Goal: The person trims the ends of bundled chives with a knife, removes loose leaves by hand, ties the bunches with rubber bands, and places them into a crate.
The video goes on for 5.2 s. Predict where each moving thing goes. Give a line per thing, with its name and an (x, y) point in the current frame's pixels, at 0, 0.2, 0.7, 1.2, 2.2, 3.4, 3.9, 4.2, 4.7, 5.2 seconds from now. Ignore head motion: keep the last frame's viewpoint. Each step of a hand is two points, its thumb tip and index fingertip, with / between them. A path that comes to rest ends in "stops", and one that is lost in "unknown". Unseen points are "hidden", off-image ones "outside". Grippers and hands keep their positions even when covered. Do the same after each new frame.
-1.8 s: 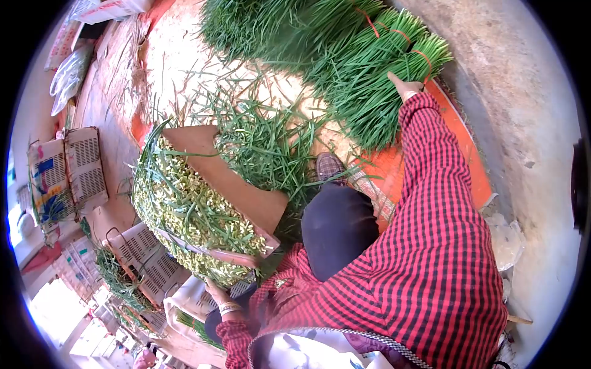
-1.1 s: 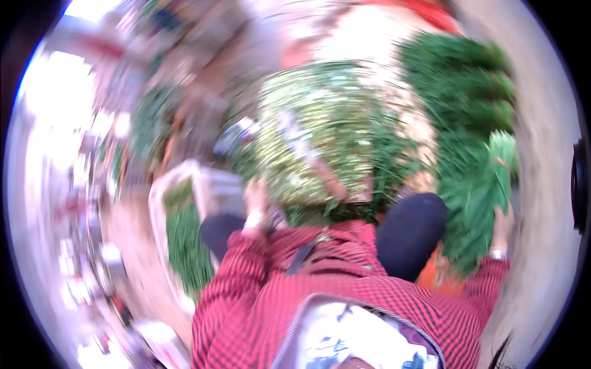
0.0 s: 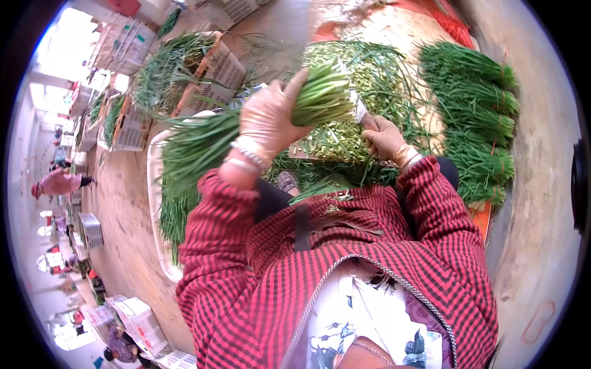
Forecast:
chive bundle tied with a red band: (254, 125) (295, 136) (292, 136) (293, 140) (286, 139) (282, 121) (310, 134) (273, 156) (265, 158) (244, 130)
knife with a wooden handle: (359, 107) (380, 107) (364, 108) (359, 109) (340, 87) hidden hidden (321, 145) stops
left hand: (304, 128)/(300, 74) (335, 140)/(318, 96) (347, 128)/(330, 103) (349, 129)/(330, 104) (343, 122)/(333, 105) (308, 142)/(322, 127) (296, 165)/(314, 163) (254, 158)/(270, 146) (243, 151)/(256, 146) (231, 137)/(235, 126)
right hand: (364, 132)/(364, 130) (387, 143)/(389, 134) (378, 142)/(386, 138) (376, 148)/(385, 143) (357, 125)/(365, 113) (376, 102)/(363, 105) (339, 153)/(332, 152) (302, 182)/(298, 170) (300, 183)/(298, 174) (281, 167)/(269, 124)

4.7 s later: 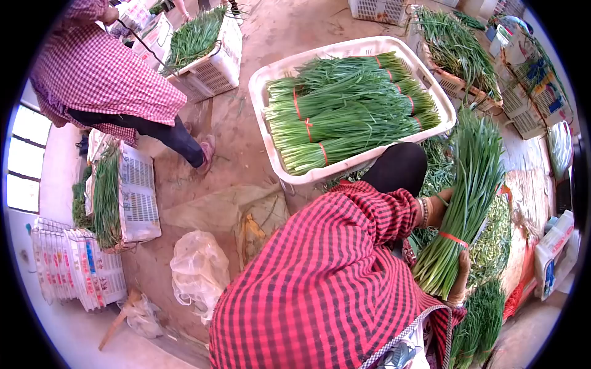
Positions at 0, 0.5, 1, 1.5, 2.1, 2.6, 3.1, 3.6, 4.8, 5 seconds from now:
chive bundle tied with a red band: (464, 208) (479, 182) (474, 216) (471, 219) (469, 234) (475, 214) (462, 226) (472, 225) (472, 209) (469, 201)
left hand: (471, 190)/(477, 203) (483, 179)/(480, 172) (478, 193)/(472, 194) (476, 183)/(478, 192) (455, 207)/(450, 219) (477, 196)/(476, 194) (476, 194)/(475, 203) (487, 205)/(484, 204) (478, 189)/(479, 186) (470, 168)/(472, 172)
right hand: (465, 253)/(457, 240) (463, 225)/(490, 210) (504, 231)/(506, 228) (511, 263)/(507, 249) (470, 253)/(462, 239) (486, 210)/(501, 209) (495, 256)/(491, 254) (506, 229)/(509, 225) (516, 245)/(515, 238) (505, 263)/(507, 255)

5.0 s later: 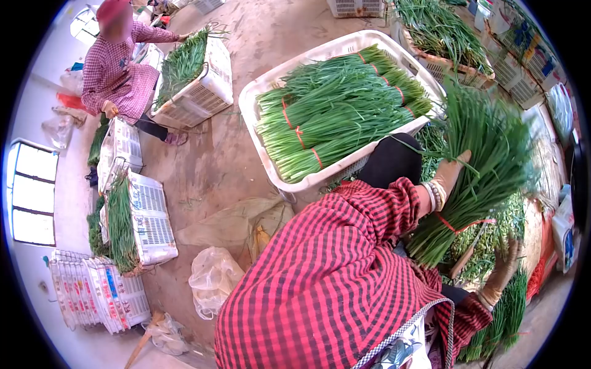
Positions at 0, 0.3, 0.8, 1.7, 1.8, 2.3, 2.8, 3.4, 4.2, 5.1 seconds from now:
chive bundle tied with a red band: (469, 184) (473, 183) (475, 190) (470, 238) (470, 237) (486, 236) (509, 244) (469, 196) (471, 205) (469, 206)
left hand: (464, 150)/(468, 154) (464, 146)/(483, 162) (453, 130)/(473, 136) (483, 266)/(504, 211) (489, 256)/(506, 208) (509, 249)/(527, 205) (479, 197)/(477, 177) (473, 148)/(487, 153) (486, 183)/(488, 162) (488, 182)/(484, 159)
right hand: (516, 244)/(518, 235) (472, 236)/(477, 217) (473, 257)/(497, 228) (493, 259)/(505, 226) (503, 252)/(516, 217) (527, 232)/(532, 221) (540, 244)/(541, 233) (453, 216)/(484, 187) (499, 176)/(501, 175) (502, 177)/(507, 179)

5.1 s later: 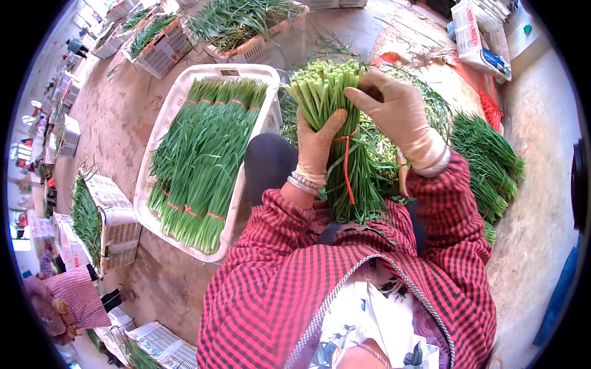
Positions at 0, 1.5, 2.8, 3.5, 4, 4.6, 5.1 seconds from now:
chive bundle tied with a red band: (346, 148) (286, 132) (244, 128) (186, 164) (208, 146) (229, 143) (238, 149)
left hand: (342, 112)/(324, 95) (192, 117)/(213, 87) (216, 133)/(242, 96) (151, 183)/(159, 160) (157, 172)/(165, 148) (168, 152)/(184, 125) (184, 147)/(211, 123)
right hand: (350, 95)/(361, 89) (410, 156)/(411, 150) (297, 175)/(264, 161) (343, 163)/(337, 158) (259, 157)/(252, 142) (365, 140)/(362, 130) (312, 163)/(310, 149)

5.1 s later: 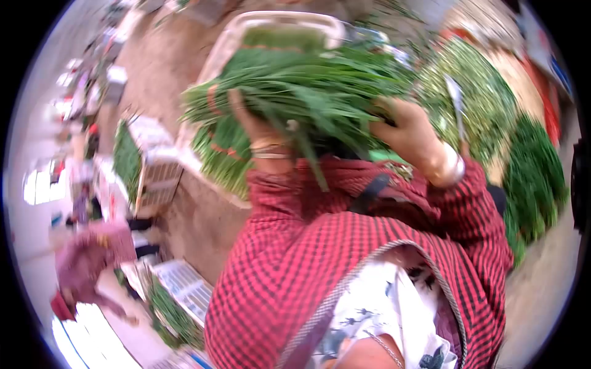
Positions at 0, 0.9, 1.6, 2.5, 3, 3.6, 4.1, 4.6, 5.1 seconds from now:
chive bundle tied with a red band: (291, 97) (322, 143) (346, 123) (339, 110) (337, 103) (340, 120) (346, 124) (371, 144) (360, 152)
left hand: (231, 90)/(263, 67) (261, 148)/(260, 138) (337, 94)/(323, 85) (314, 77)/(315, 74) (324, 91)/(324, 85) (339, 108)/(331, 90) (343, 115)/(337, 104) (369, 191)/(374, 143) (361, 178)/(351, 120)
right hand: (370, 124)/(369, 108) (405, 129)/(400, 116) (422, 115)/(425, 109) (373, 165)/(361, 146) (401, 128)/(403, 114) (385, 85)/(388, 83) (357, 106)/(369, 94) (437, 127)/(433, 114) (430, 116)/(426, 104)

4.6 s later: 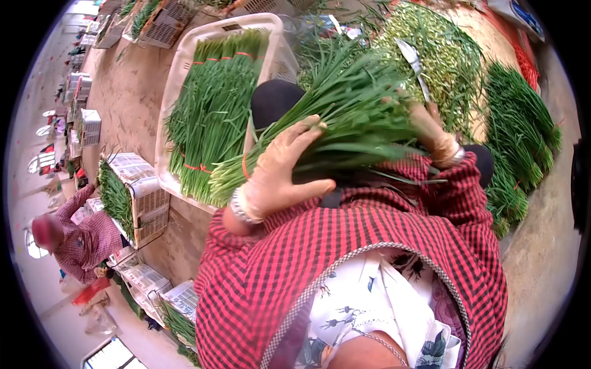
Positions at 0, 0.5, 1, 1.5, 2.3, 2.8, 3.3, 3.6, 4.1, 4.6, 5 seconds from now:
chive bundle tied with a red band: (319, 129) (313, 139) (315, 142) (314, 137) (293, 116) (277, 114) (288, 108) (289, 108) (296, 109) (298, 112) (284, 119)
left hand: (324, 178)/(318, 127) (313, 167)/(290, 110) (298, 182)/(288, 127) (319, 157)/(296, 115) (287, 102)/(289, 92) (257, 97)/(264, 91) (271, 100)/(272, 90) (270, 100)/(272, 91) (278, 103)/(279, 93) (276, 98)/(281, 91) (246, 98)/(250, 92)
right hand: (390, 94)/(386, 81) (382, 84)/(377, 72) (383, 82)/(379, 71) (389, 80)/(387, 69) (338, 123)/(319, 86) (337, 152)/(322, 130) (343, 83)/(335, 65) (362, 85)/(361, 82) (337, 72)/(340, 62) (330, 90)/(320, 56) (350, 150)/(326, 126)

